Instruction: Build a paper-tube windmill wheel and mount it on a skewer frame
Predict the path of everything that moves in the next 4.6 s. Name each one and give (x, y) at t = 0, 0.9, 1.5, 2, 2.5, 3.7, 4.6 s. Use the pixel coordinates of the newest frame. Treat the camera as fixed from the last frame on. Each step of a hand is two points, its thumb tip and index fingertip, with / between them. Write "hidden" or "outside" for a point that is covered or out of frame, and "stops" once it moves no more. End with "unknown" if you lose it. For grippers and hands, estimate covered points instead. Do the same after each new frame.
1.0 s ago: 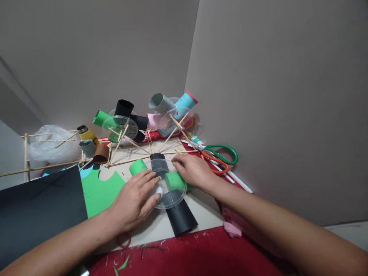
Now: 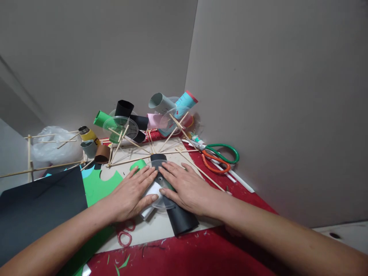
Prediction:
left hand: (158, 198)/(160, 173) (119, 185)/(125, 186) (135, 189)/(136, 191) (139, 173)/(140, 161) (161, 167)/(162, 158) (173, 180)/(173, 160) (138, 153)/(142, 148)
right hand: (161, 190)/(158, 169) (210, 183)/(206, 189) (208, 177)/(203, 175) (186, 160)/(183, 156) (189, 168)/(183, 167) (196, 159)/(191, 156) (211, 187)/(205, 186)

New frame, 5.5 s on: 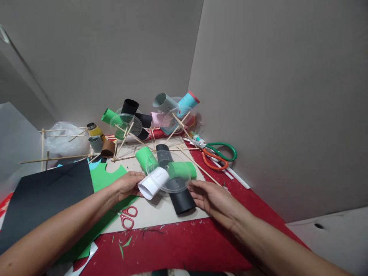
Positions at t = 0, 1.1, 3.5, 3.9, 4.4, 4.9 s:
paper-tube wheel with clear plastic lids: (166, 172) (166, 179) hidden (122, 175) (124, 179) (126, 181)
wooden skewer: (201, 167) hidden (200, 146) (181, 157) (149, 193) (152, 193)
left hand: (151, 180)/(148, 182) (153, 182)/(156, 170) unknown
right hand: (189, 182)/(189, 183) (157, 180)/(153, 151) (189, 150)/(184, 146) (178, 159)/(185, 177) (150, 197)/(163, 214) (155, 196)/(174, 209)

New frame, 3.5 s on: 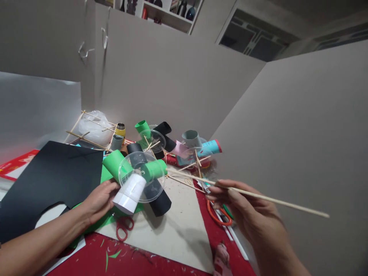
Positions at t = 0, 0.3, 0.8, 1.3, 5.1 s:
paper-tube wheel with clear plastic lids: hidden (141, 180) (143, 184) (144, 187) (160, 222)
wooden skewer: (241, 192) (221, 193) (174, 209) (174, 211) hidden
right hand: (227, 190)/(219, 184) (217, 193)/(213, 212) (175, 214)/(180, 236) (176, 216)/(192, 237) unknown

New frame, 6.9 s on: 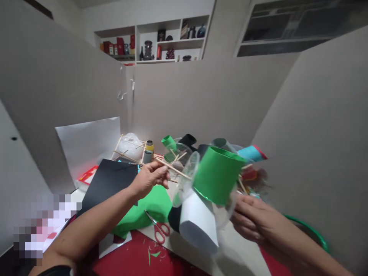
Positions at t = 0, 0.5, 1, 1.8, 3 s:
paper-tube wheel with clear plastic lids: (207, 195) (197, 187) (205, 179) (213, 182) (203, 177)
wooden skewer: (190, 178) (187, 181) (182, 167) (191, 164) (183, 160)
left hand: (169, 167)/(172, 167) (170, 162)/(166, 171) (165, 153)/(164, 160) (177, 161)/(177, 151) (170, 152)/(171, 151)

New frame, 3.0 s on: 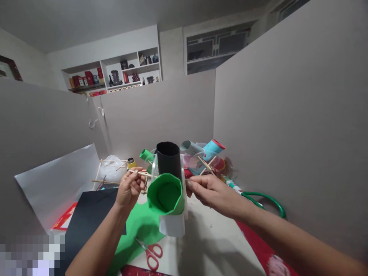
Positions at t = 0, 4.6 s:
paper-tube wheel with clear plastic lids: (169, 188) (187, 196)
wooden skewer: (150, 176) (168, 189)
left hand: (138, 171)/(141, 170) (150, 185)/(150, 191)
right hand: (182, 182)/(189, 198) (192, 201)/(195, 202)

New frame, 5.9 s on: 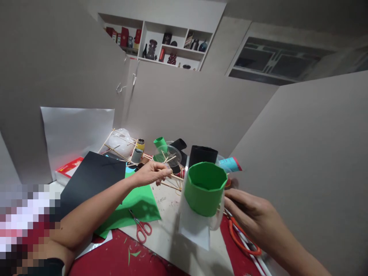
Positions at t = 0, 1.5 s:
paper-tube wheel with clear plastic lids: (202, 193) (202, 170)
wooden skewer: (182, 180) (198, 172)
left hand: (174, 171)/(168, 180) (171, 157)/(173, 159)
right hand: (218, 195)/(214, 201) (226, 180)/(217, 192)

